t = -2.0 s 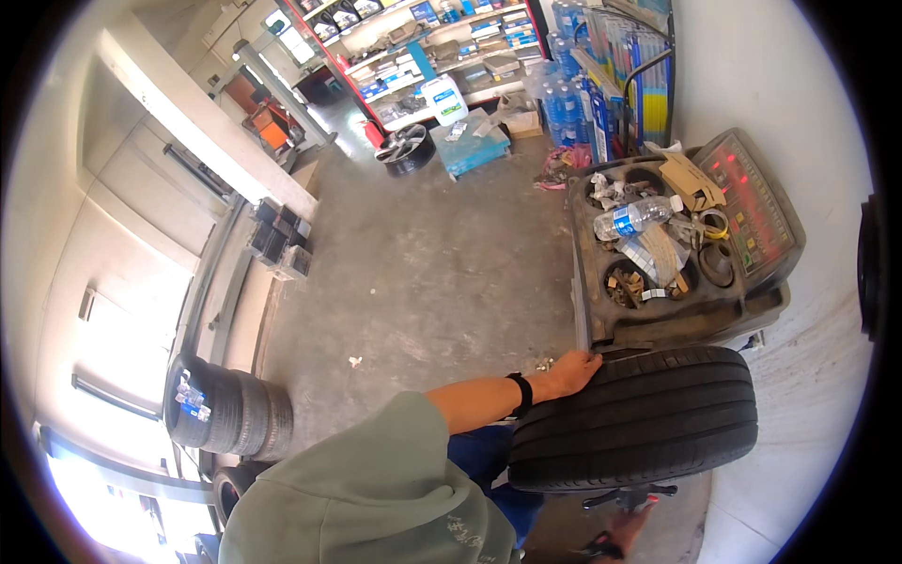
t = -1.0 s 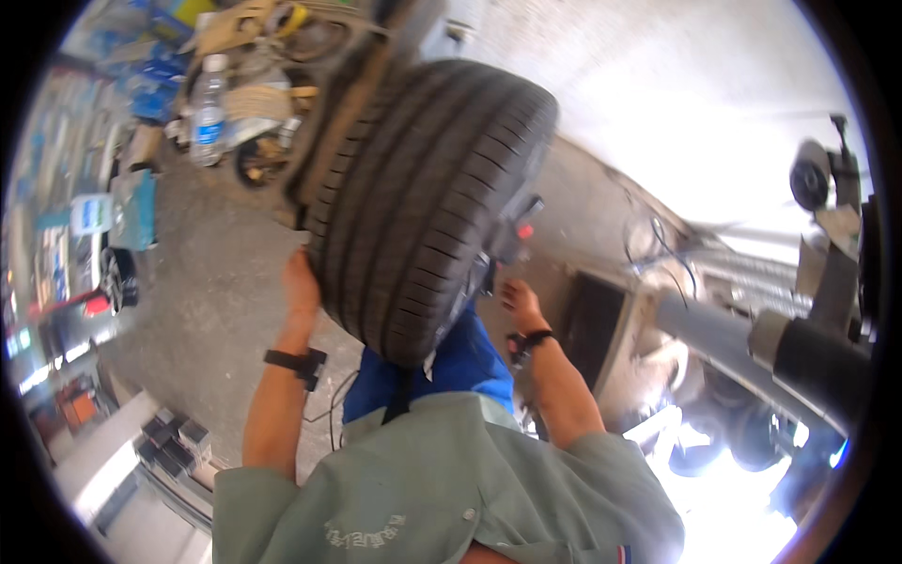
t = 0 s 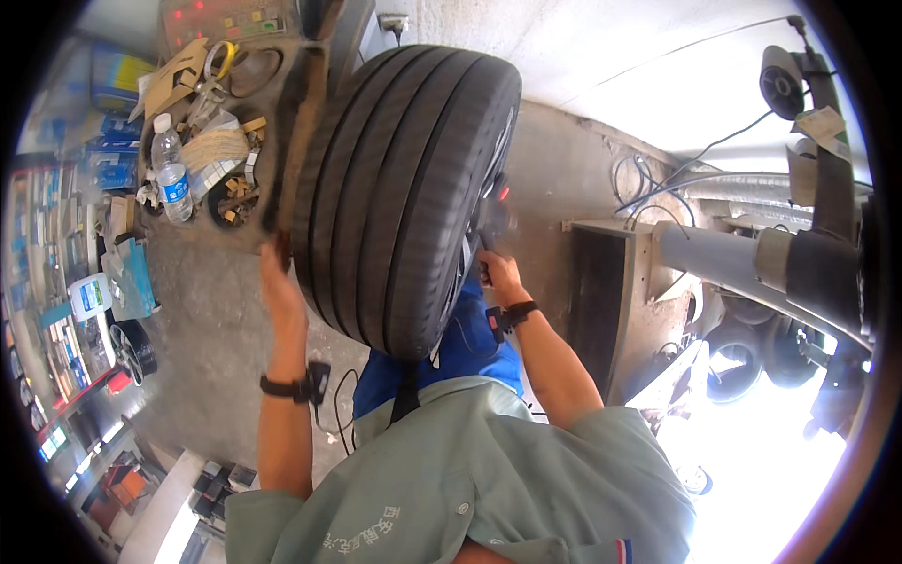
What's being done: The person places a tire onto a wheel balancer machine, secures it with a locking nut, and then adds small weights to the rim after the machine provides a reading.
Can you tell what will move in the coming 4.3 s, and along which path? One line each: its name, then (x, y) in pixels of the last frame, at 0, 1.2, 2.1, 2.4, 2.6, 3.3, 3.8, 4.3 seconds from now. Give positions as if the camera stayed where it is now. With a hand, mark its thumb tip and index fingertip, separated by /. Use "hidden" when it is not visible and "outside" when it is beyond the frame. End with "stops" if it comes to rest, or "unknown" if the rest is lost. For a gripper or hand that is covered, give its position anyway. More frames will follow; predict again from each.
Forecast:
black tire on alloy wheel: (404, 197) (425, 197) (418, 196) (398, 206) (414, 200) (409, 202) stops
black locking wing nut with red tab: (493, 211) hidden hidden hidden hidden (517, 221) hidden hidden
left hand: (269, 255)/(284, 240) (326, 305)/(321, 290) (312, 301)/(310, 290) (312, 249)/(302, 232) (321, 295)/(313, 274) (315, 301)/(308, 277) (313, 246)/(302, 232) (317, 299)/(300, 293)
right hand: (481, 254)/(478, 262) (484, 244)/(475, 238) (486, 252)/(483, 250) (484, 236)/(476, 239) (487, 232)/(479, 231) (481, 246)/(476, 249) (485, 253)/(482, 257) (493, 243)/(488, 252)

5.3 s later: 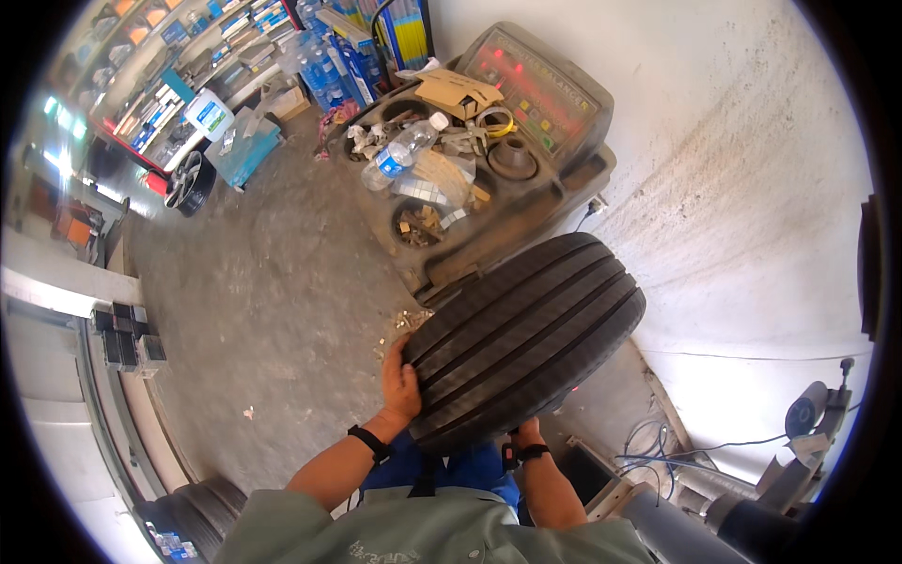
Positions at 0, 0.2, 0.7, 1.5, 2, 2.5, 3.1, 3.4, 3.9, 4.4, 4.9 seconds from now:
black tire on alloy wheel: (521, 344) (515, 342) (514, 341) (505, 345) (500, 350) (507, 347) (516, 344) (525, 344) (514, 342) (515, 341) (520, 333)
left hand: (413, 360)/(407, 333) (377, 372)/(370, 360) (417, 350)/(414, 323) (403, 367)/(395, 344) (454, 335)/(446, 304) (449, 331)/(433, 307) (385, 359)/(379, 340) (442, 316)/(442, 302) (391, 343)/(387, 329) (392, 349)/(394, 338) (440, 297)/(432, 284)
right hand: (522, 393)/(513, 397) (522, 401)/(516, 405) (516, 395)/(512, 390) (526, 396)/(521, 406) (523, 400)/(514, 410) (531, 402)/(527, 410) (517, 409)/(520, 400) (514, 403)/(509, 400) (521, 409)/(514, 413) (503, 401)/(497, 405) (506, 408)/(503, 419)

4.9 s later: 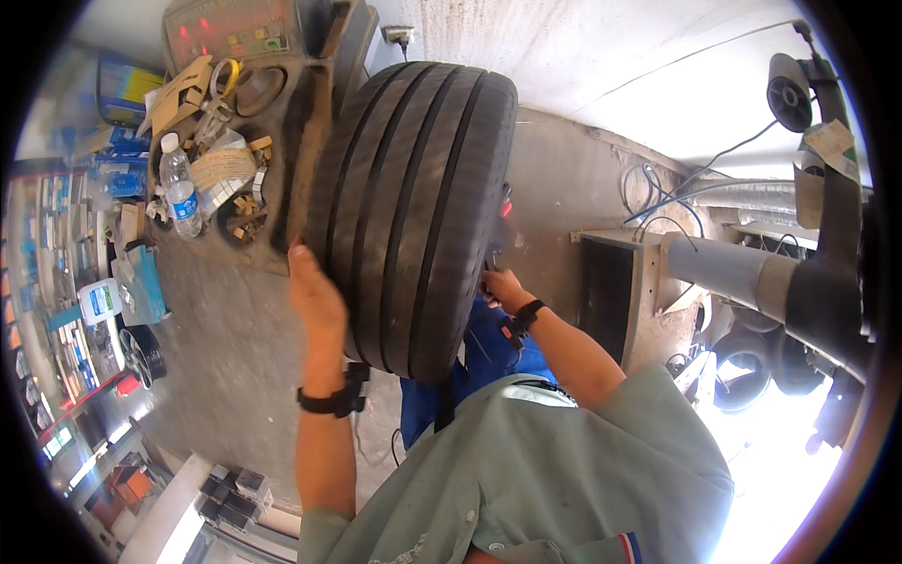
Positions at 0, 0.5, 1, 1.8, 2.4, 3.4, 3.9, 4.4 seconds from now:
black tire on alloy wheel: (410, 216) (411, 219) (428, 220) (429, 219) (417, 226) (427, 219) (419, 217) (414, 216)
left hand: (305, 261)/(299, 252) (327, 353)/(325, 346) (335, 334)/(331, 317) (354, 346)/(348, 335) (333, 320)/(322, 299) (345, 351)/(336, 345) (313, 307)/(316, 287) (279, 270)/(295, 251)
right hand: (480, 274)/(486, 286) (481, 271)/(485, 280) (483, 261)/(480, 266) (482, 257)/(476, 262) (483, 263)/(476, 267) (477, 262)/(474, 260) (478, 259)/(471, 255) (474, 265)/(476, 275)

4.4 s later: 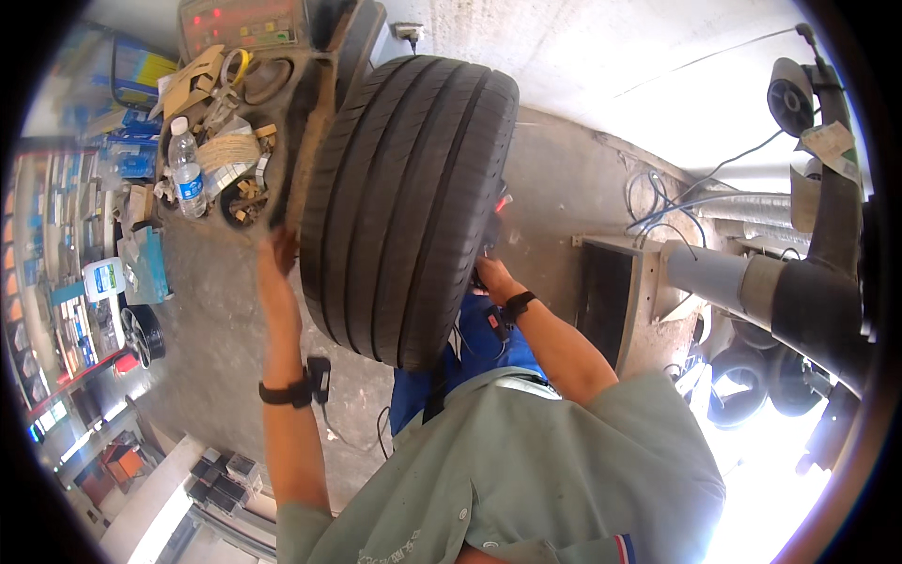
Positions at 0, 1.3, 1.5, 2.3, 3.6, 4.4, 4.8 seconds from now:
black tire on alloy wheel: (406, 209) (396, 206) (399, 207) (403, 209) (399, 210) (407, 219) (440, 215)
left hand: (273, 255)/(290, 238) (316, 339)/(312, 331) (291, 269)/(297, 256) (292, 265)/(293, 249) (301, 300)/(293, 277) (326, 315)/(312, 290) (364, 339)/(350, 328)
right hand: (468, 261)/(469, 271) (469, 259)/(470, 273) (468, 262)/(468, 275) (483, 243)/(484, 259) (467, 245)/(463, 244) (474, 257)/(471, 257) (477, 250)/(474, 251)

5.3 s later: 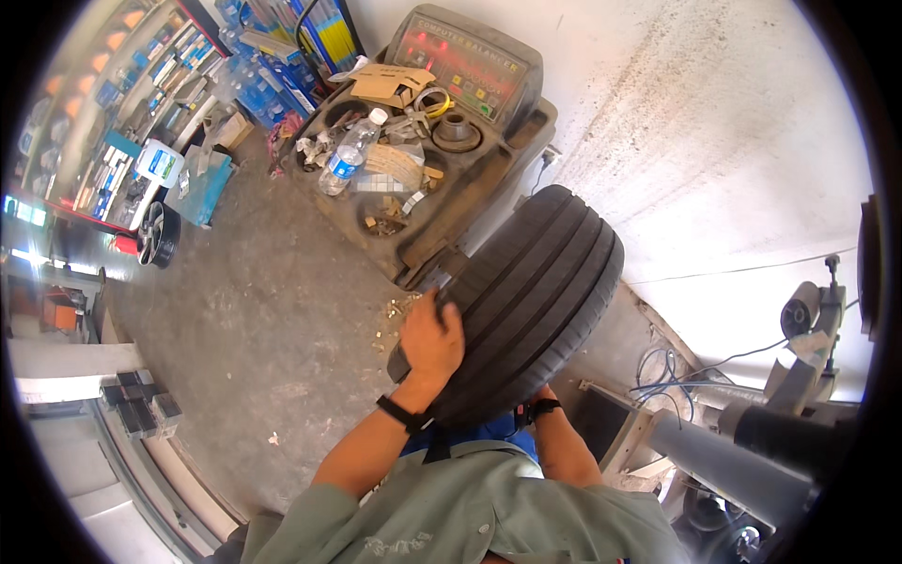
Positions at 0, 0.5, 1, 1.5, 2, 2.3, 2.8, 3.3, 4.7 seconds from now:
left hand: (440, 308)/(433, 291) (393, 395)/(376, 382) (444, 315)/(434, 292) (390, 371)/(384, 352) (402, 357)/(405, 340) (387, 350)/(379, 345) (408, 363)/(404, 339) (421, 333)/(416, 316) (382, 357)/(378, 345)
right hand: (526, 355)/(522, 355) (519, 354)/(515, 354) (512, 348)/(509, 348) (534, 347)/(531, 346) (518, 351)/(515, 350) (529, 349)/(527, 348) (508, 347)/(507, 346) (520, 343)/(520, 341) (517, 333)/(519, 330)

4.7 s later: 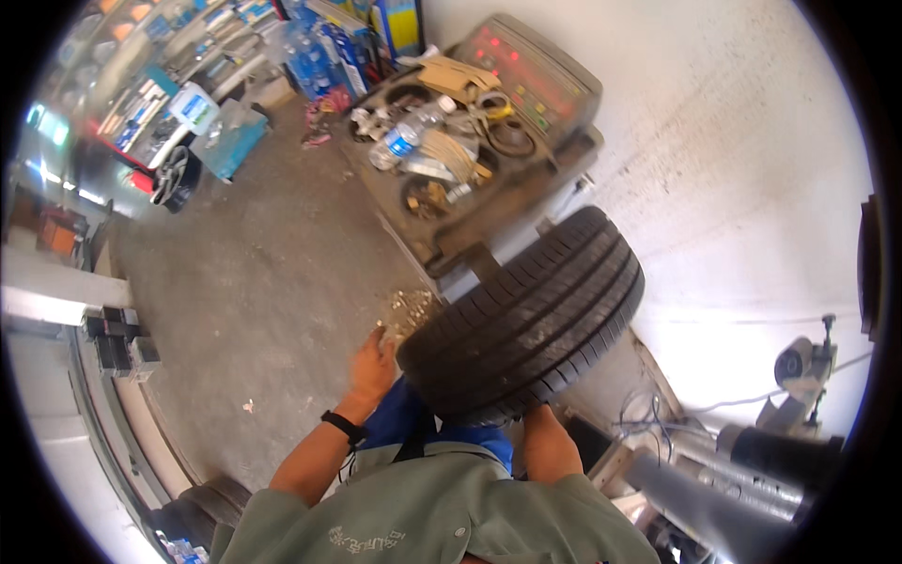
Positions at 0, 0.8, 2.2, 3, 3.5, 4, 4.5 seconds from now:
black tire on alloy wheel: (524, 319) (527, 321) (521, 316) (520, 325) (526, 324) (497, 293) (518, 280)
left hand: (393, 339)/(389, 328) (416, 331)/(419, 315) (413, 333)/(420, 320) (393, 329)/(396, 322) (282, 273)/(288, 277) (285, 172)/(285, 182) (352, 119)/(352, 134)
right hand: (523, 342)/(523, 341) (526, 340)/(528, 338) (525, 345)/(527, 342) (562, 401)/(571, 402) (552, 386)/(575, 405) (538, 203)/(560, 219) (544, 149)/(566, 178)

